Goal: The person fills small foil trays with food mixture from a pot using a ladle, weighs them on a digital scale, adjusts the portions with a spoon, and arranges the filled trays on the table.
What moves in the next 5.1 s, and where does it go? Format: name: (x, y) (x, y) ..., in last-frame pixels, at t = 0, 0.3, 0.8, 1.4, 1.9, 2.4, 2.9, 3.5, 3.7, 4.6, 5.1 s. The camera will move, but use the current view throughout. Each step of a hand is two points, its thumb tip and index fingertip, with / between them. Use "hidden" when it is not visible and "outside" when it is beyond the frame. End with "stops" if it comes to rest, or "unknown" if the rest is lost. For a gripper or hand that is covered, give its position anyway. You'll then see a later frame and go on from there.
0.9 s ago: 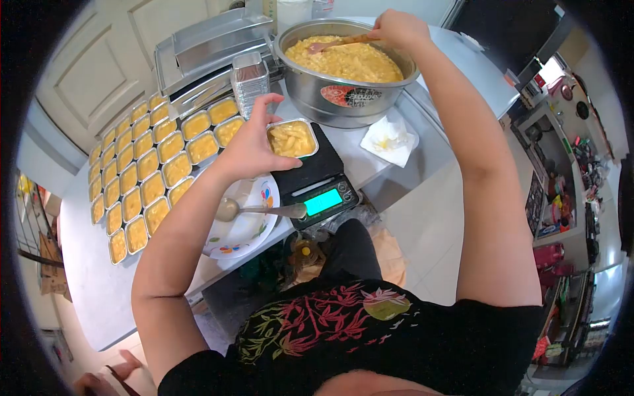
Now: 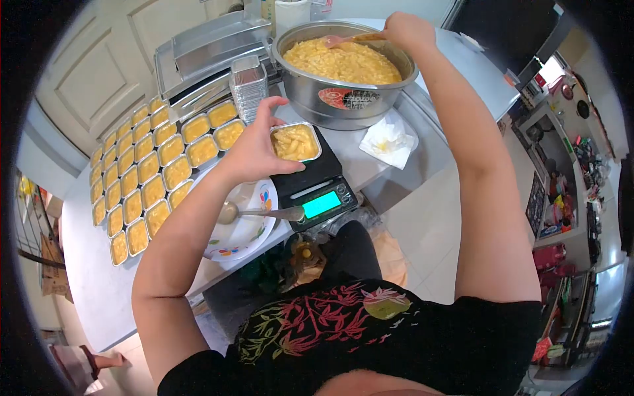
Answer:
pink ladle with wooden handle: (355, 39) (356, 44) (348, 47) (372, 51) (381, 58) (392, 63) (411, 63) (412, 65) (415, 61) (418, 53) (418, 34)
small foil tray of yellow mixture: (294, 143) (287, 142) (290, 145) (293, 143) (295, 143) (297, 145) (308, 150) (307, 152) (305, 154) (314, 81) (338, 63)
left hand: (299, 166)/(284, 104) (292, 166)/(276, 104) (295, 167)/(280, 107) (295, 166)/(281, 100) (299, 166)/(282, 100) (303, 169)/(284, 99) (309, 174)/(297, 101) (308, 176)/(296, 102) (308, 177)/(294, 104) (326, 96)/(287, 39) (352, 75)/(302, 26)
right hand: (383, 36)/(392, 32) (386, 44)/(394, 46) (383, 44)/(387, 41) (409, 50)/(419, 55) (420, 55)/(433, 63) (435, 63)/(447, 71) (455, 65)/(464, 62) (448, 68)/(459, 67) (456, 68)/(465, 68) (461, 64)/(467, 69) (485, 58)/(491, 54)

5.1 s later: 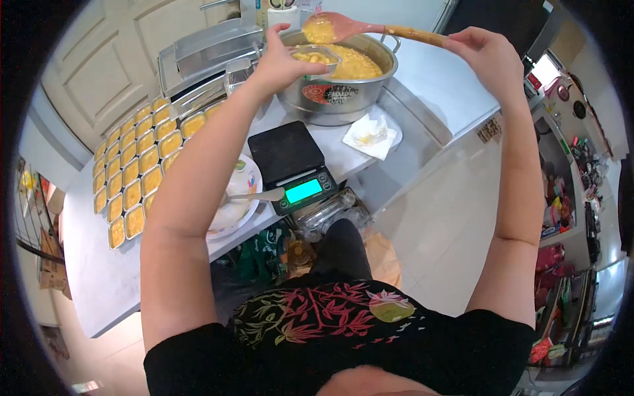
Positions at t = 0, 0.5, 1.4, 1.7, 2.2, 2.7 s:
pink ladle with wooden handle: (384, 30) (334, 121) (327, 140) (325, 142) (329, 136) (342, 135)
small foil tray of yellow mixture: (313, 59) (284, 131) (279, 149) stops
left hand: (327, 70)/(285, 30) (294, 143)/(264, 100) (171, 210)/(169, 210) (148, 244)/(150, 250) (149, 243)/(153, 249) (154, 245)/(157, 251)
right hand: (447, 43)/(455, 41) (397, 135)/(405, 132) (386, 156)/(392, 154) (387, 158)/(394, 156) (389, 152)/(396, 148) (394, 145)/(400, 143)

